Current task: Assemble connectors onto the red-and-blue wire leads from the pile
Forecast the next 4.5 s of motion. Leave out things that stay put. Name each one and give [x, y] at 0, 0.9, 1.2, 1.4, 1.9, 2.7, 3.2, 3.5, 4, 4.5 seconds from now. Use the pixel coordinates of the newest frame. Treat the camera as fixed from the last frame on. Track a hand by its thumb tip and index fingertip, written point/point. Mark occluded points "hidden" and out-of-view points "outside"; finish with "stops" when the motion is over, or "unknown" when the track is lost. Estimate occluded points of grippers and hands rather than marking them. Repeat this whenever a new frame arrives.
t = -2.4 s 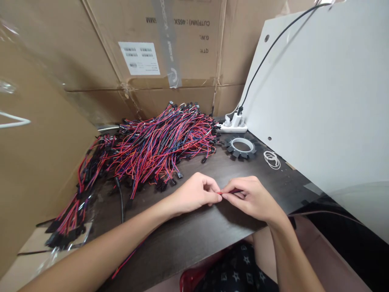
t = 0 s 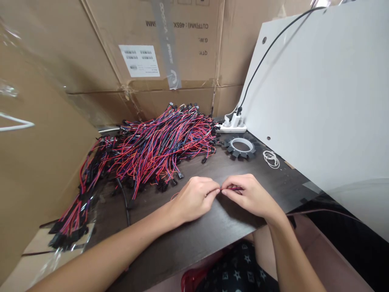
red multi-wire lead with black connector: [221, 190] [222, 189] [222, 190] [221, 190] [224, 197] [226, 204] stops
small piece of dark grey tape: hidden hidden [250, 153] [251, 149] [222, 186] [228, 201] stops
left hand: [219, 190]/[220, 198] [218, 189]/[219, 197] [218, 189]/[219, 198] [218, 189]/[218, 198] [222, 197]/[221, 204] [225, 202]/[225, 209] stops
right hand: [224, 190]/[224, 196] [253, 156]/[246, 156] [251, 151]/[248, 155] [253, 146]/[250, 150] [226, 188]/[227, 189] [231, 200]/[229, 201] [229, 201]/[231, 203] [229, 203]/[232, 203] [229, 203]/[232, 204] [228, 204]/[229, 206]

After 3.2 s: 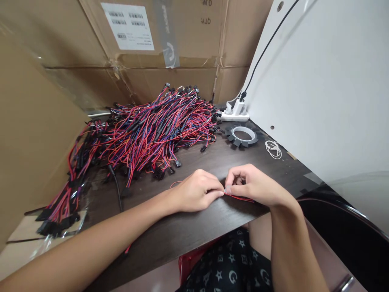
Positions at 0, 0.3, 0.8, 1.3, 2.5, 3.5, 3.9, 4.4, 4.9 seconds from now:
red multi-wire lead with black connector: [226, 194] [226, 193] [225, 193] [225, 194] [218, 183] [211, 167] [206, 158] stops
small piece of dark grey tape: [227, 191] [228, 190] [228, 190] [227, 192] [222, 178] [213, 163] [207, 153] stops
left hand: [224, 192]/[224, 199] [224, 191]/[224, 198] [223, 191]/[223, 198] [223, 192]/[223, 199] [216, 183]/[216, 189] [208, 167]/[207, 173] [204, 159]/[204, 164] [205, 160]/[208, 159] [206, 160]/[207, 166]
right hand: [227, 191]/[230, 193] [228, 193]/[231, 193] [227, 193]/[230, 194] [226, 193]/[227, 196] [224, 184]/[228, 188] [212, 168]/[216, 170] [207, 157]/[212, 157] [207, 159]/[215, 159] [209, 160]/[214, 162]

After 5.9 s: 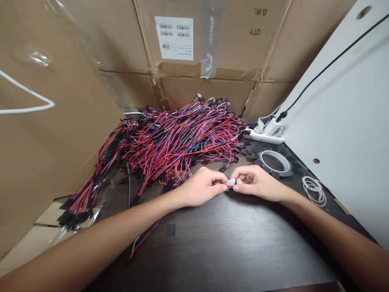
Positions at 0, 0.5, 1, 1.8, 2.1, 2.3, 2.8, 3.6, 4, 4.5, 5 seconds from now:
red multi-wire lead with black connector: [228, 187] [227, 187] [230, 187] [228, 187] [225, 190] [221, 191] stops
small piece of dark grey tape: [231, 182] [231, 182] [233, 183] [231, 183] [229, 186] [226, 187] [227, 190] [226, 190] [224, 193] stops
left hand: [227, 188]/[227, 193] [226, 186]/[227, 193] [228, 187]/[227, 194] [228, 187]/[221, 191] [225, 187]/[220, 194] [220, 190]/[218, 199] [225, 193]/[221, 201] stops
right hand: [231, 190]/[233, 189] [232, 188]/[234, 188] [235, 191]/[236, 189] [231, 187]/[230, 186] [229, 189]/[227, 189] [227, 193]/[224, 190] [228, 194]/[224, 193] [223, 198]/[226, 194] [226, 198]/[229, 197] stops

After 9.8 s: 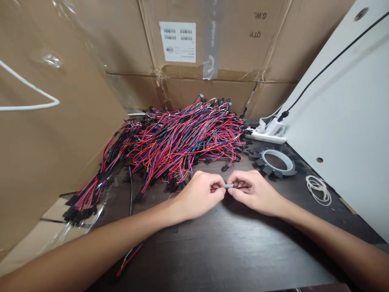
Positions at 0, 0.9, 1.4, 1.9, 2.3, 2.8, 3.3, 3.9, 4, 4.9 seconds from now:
small piece of dark grey tape: [229, 186] [227, 186] [229, 189] [229, 194] [230, 195] [229, 195] [228, 191] stops
left hand: [221, 190]/[225, 197] [221, 188]/[225, 189] [222, 188]/[227, 191] [220, 190]/[227, 194] [220, 196]/[225, 191] [223, 197]/[224, 199] [223, 193]/[220, 196] stops
right hand: [231, 191]/[232, 194] [230, 190]/[232, 190] [234, 189]/[233, 192] [237, 190]/[233, 197] [235, 192]/[233, 200] [234, 193]/[230, 202] [234, 194]/[229, 192] [231, 193]/[228, 194] [232, 192]/[228, 192] [229, 187]/[226, 177]

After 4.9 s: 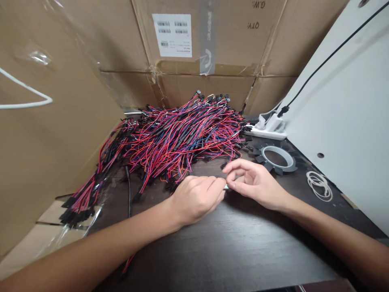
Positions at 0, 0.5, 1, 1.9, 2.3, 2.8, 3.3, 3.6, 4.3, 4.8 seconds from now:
red multi-wire lead with black connector: [225, 187] [221, 186] [226, 182] [224, 183] [225, 183] [225, 181] [223, 181] stops
small piece of dark grey tape: [226, 187] [225, 184] [228, 182] stops
left hand: [223, 188]/[219, 191] [224, 189]/[224, 187] [224, 182]/[222, 177] [224, 183]/[225, 190] [226, 184]/[226, 191] [225, 183]/[226, 189] [228, 183]/[225, 188] stops
right hand: [228, 186]/[225, 175] [230, 182]/[226, 169] [231, 181]/[227, 169] [229, 180]/[225, 177] [226, 186]/[229, 189] [229, 181]/[233, 187] [229, 178]/[233, 185] [229, 178]/[232, 186] [231, 178]/[232, 183] [233, 180]/[230, 186]

